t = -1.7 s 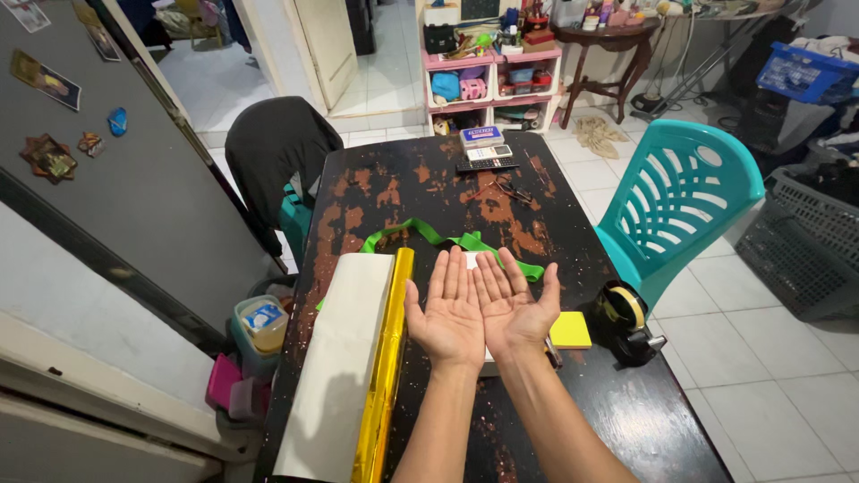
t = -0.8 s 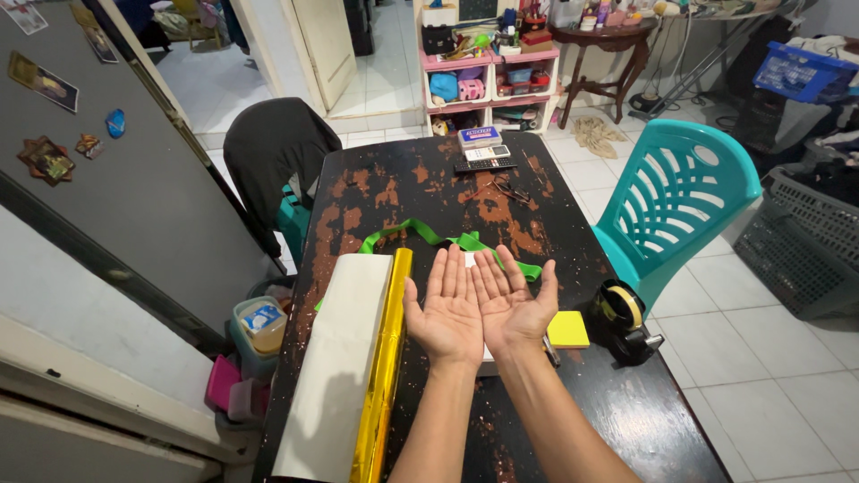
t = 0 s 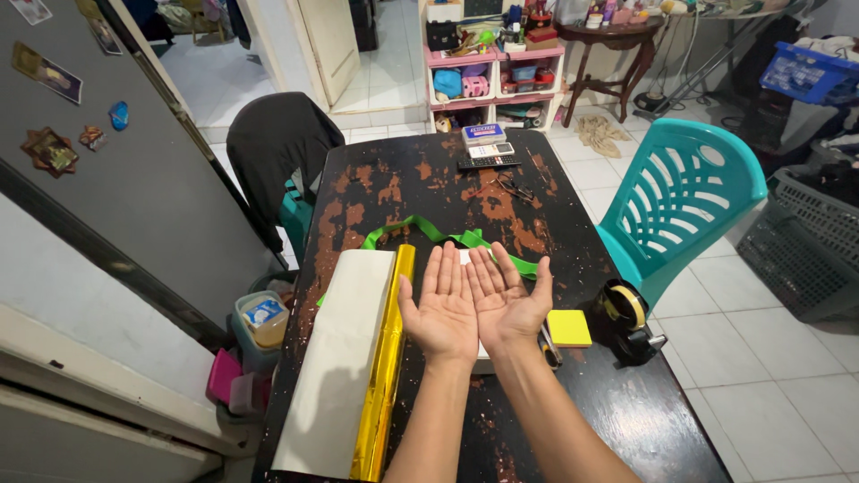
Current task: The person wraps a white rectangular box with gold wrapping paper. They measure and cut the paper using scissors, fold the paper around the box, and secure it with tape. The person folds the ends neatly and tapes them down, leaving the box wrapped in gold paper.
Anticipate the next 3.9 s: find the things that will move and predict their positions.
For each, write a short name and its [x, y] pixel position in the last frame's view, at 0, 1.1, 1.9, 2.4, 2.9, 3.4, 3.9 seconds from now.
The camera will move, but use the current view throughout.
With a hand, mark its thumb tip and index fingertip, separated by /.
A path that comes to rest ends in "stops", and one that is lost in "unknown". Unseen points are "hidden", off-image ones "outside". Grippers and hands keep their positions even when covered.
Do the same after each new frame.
gold wrapping paper with white back: [346, 360] [355, 364] [413, 351] [395, 353] [439, 350] [392, 344] [400, 363]
white rectangular box: [475, 309] [479, 303] [482, 297] [482, 297] [482, 297] [482, 297] [488, 278]
left hand: [399, 278]/[441, 245] [379, 404]/[372, 401] [439, 391]/[425, 362] [333, 424]/[314, 392] [396, 383]/[373, 351] [339, 381]/[343, 380] [361, 383]/[355, 366]
right hand: [550, 259]/[492, 245] [459, 349]/[507, 318] [465, 337]/[474, 333] [459, 355]/[460, 355] [453, 313]/[452, 329] [427, 345]/[432, 321] [486, 310]/[517, 282]

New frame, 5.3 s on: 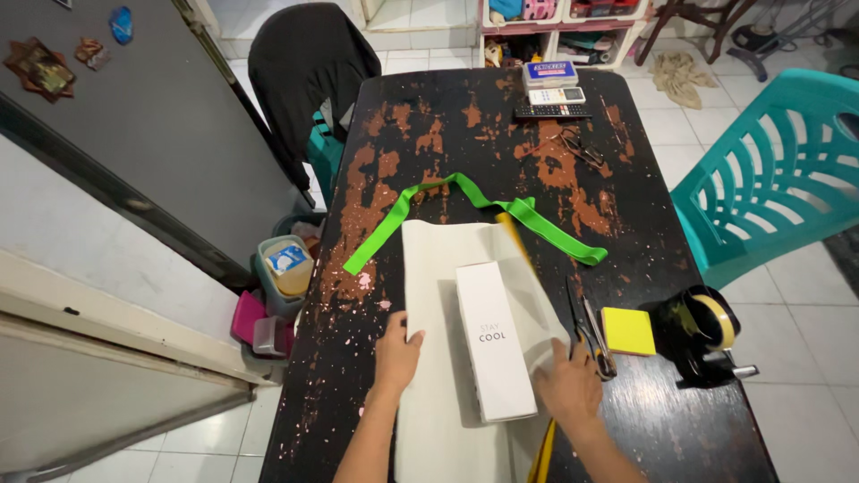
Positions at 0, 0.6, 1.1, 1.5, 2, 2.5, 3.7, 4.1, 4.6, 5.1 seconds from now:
gold wrapping paper with white back: [463, 352] [476, 362] [487, 366] [497, 367] [483, 363] [429, 402] [441, 385] [449, 390] [453, 394] [435, 429]
white rectangular box: [491, 339] [496, 340] [480, 353] [494, 356] [488, 357] [450, 395] [464, 383] [464, 383] [464, 383] [491, 402]
left hand: [422, 336]/[407, 318] [437, 372]/[425, 376] [461, 375]/[456, 373] [487, 397]/[484, 382] outside/[463, 417] [560, 481]/[552, 429] [373, 405]/[380, 398] [385, 378]/[375, 375] [387, 383]/[377, 378] [444, 411]/[425, 351]
right hand: [541, 372]/[558, 341] [496, 397]/[523, 374] [487, 440]/[513, 432] [524, 405]/[528, 403] [481, 422]/[509, 377] [508, 391]/[498, 369] [532, 437]/[530, 430] [532, 404]/[541, 407] [561, 418]/[562, 416] [590, 462]/[602, 463]

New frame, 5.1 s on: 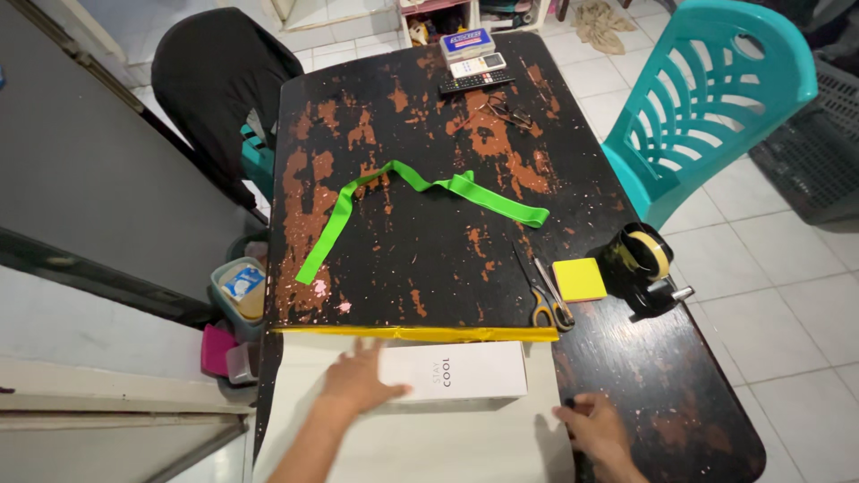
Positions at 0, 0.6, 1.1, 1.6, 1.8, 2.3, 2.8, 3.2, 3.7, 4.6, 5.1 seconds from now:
gold wrapping paper with white back: [413, 409] [420, 415] [419, 425] [418, 424] [421, 423] [433, 418] [431, 415] [433, 415] [431, 404] [398, 315] [420, 344]
white rectangular box: [450, 372] [445, 375] [443, 381] [439, 382] [443, 380] [463, 377] [430, 388] stops
left hand: [410, 391]/[384, 338] [494, 409]/[506, 342] [495, 412]/[517, 351] [492, 413]/[517, 355] [498, 411]/[523, 354] [518, 410]/[545, 351] [352, 389]/[347, 372] [310, 436]/[264, 418] [286, 420]/[280, 423] [492, 227]/[497, 203] [441, 452]/[431, 434]
right hand: [560, 405]/[572, 402] [538, 392]/[542, 396] [526, 401]/[523, 358] [523, 392]/[518, 360] [528, 390]/[524, 360] [548, 386]/[543, 365] [558, 388]/[576, 354] [503, 366]/[498, 334] [547, 338]/[539, 329] [545, 379]/[544, 354] [519, 308]/[507, 301]

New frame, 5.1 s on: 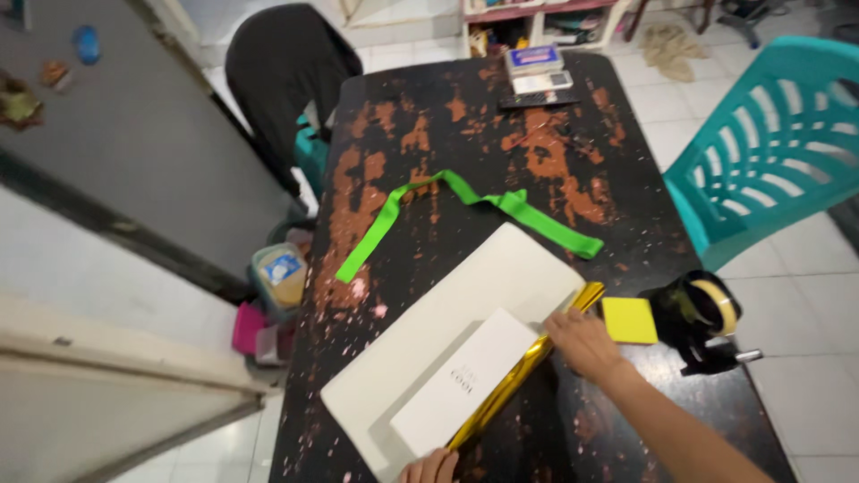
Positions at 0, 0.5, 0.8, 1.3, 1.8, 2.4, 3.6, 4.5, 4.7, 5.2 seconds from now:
gold wrapping paper with white back: [454, 352] [480, 355] [493, 400] [493, 387] [486, 391] [466, 394] [477, 388] [468, 382] [460, 381] [459, 399]
white rectangular box: [464, 380] [464, 380] [464, 380] [464, 380] [464, 380] [462, 423] [453, 419] [460, 422] stops
left hand: [463, 464]/[455, 444] outside/[413, 455] outside/[392, 462] outside/[554, 461] outside/[567, 419] [540, 444]/[542, 421] [566, 442]/[577, 409] [569, 421]/[569, 413] [579, 399]/[574, 387] outside
right hand: [563, 334]/[551, 324] [569, 432]/[559, 415] outside outside [618, 434]/[619, 426] [585, 410]/[567, 409] [598, 419]/[613, 421] [593, 445]/[598, 420] [572, 447]/[581, 418] [579, 460]/[588, 421]

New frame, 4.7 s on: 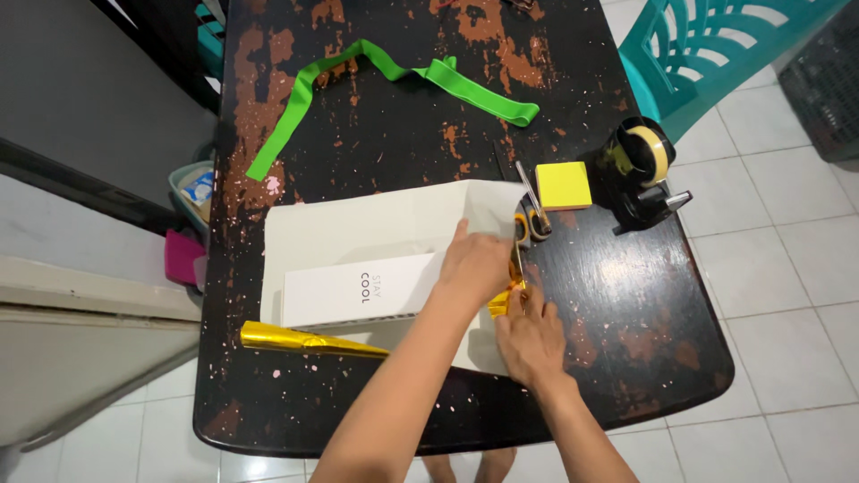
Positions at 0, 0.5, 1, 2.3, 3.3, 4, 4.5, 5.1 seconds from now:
gold wrapping paper with white back: [396, 275] [394, 291] [395, 295] [390, 296] [395, 298] [394, 288] stops
left hand: [508, 268]/[503, 260] [509, 402]/[495, 367] [496, 429]/[497, 386] [486, 423]/[490, 384] [511, 364]/[505, 349] [514, 367]/[510, 322] [529, 362]/[511, 314] [533, 369]/[513, 313]
right hand: [505, 317]/[516, 292] [509, 325]/[516, 287] [508, 328]/[518, 286] [493, 348]/[509, 292] [499, 354]/[506, 297] [533, 318]/[522, 295] [569, 406]/[545, 374] [525, 254]/[526, 236]

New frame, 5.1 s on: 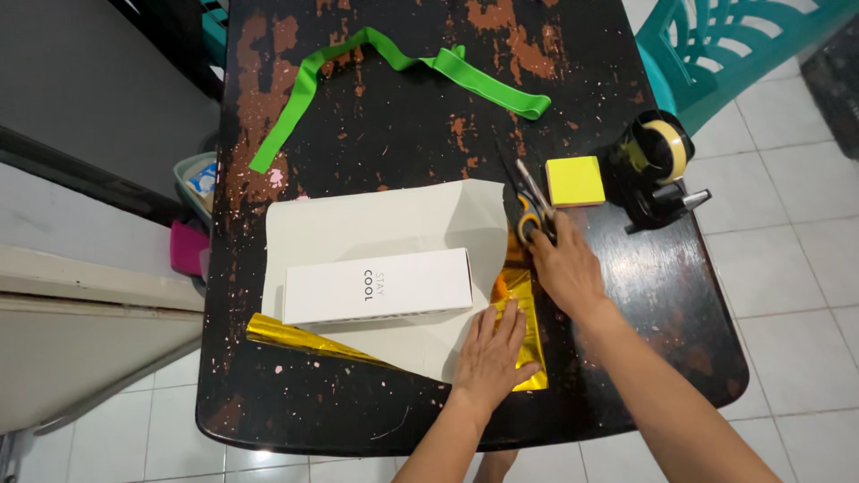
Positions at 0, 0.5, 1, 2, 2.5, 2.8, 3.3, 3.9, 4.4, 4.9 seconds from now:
gold wrapping paper with white back: [396, 282] [393, 285] [394, 283] [403, 282] [395, 277] [395, 278] [402, 279] [417, 274] [420, 284] [429, 280]
scissors with yellow-grey handles: [528, 209] [634, 302] [627, 250] stops
slim silver pen: [534, 189] [638, 292] [635, 234] stops
left hand: [538, 366]/[519, 310] [537, 366]/[516, 310] [537, 362]/[515, 309] [544, 366]/[520, 307] [530, 364]/[519, 314] [533, 372]/[514, 314] [532, 364]/[516, 311] [527, 346]/[518, 304] [529, 272]/[520, 236] [542, 223]/[537, 185]
right hand: [533, 249]/[535, 231] [634, 350]/[645, 327] [562, 303]/[547, 283] [501, 140]/[513, 135] [502, 323]/[512, 283] [503, 325]/[522, 279] [494, 252]/[509, 216] [506, 257]/[512, 224] [544, 422]/[560, 375] [599, 367]/[611, 342]

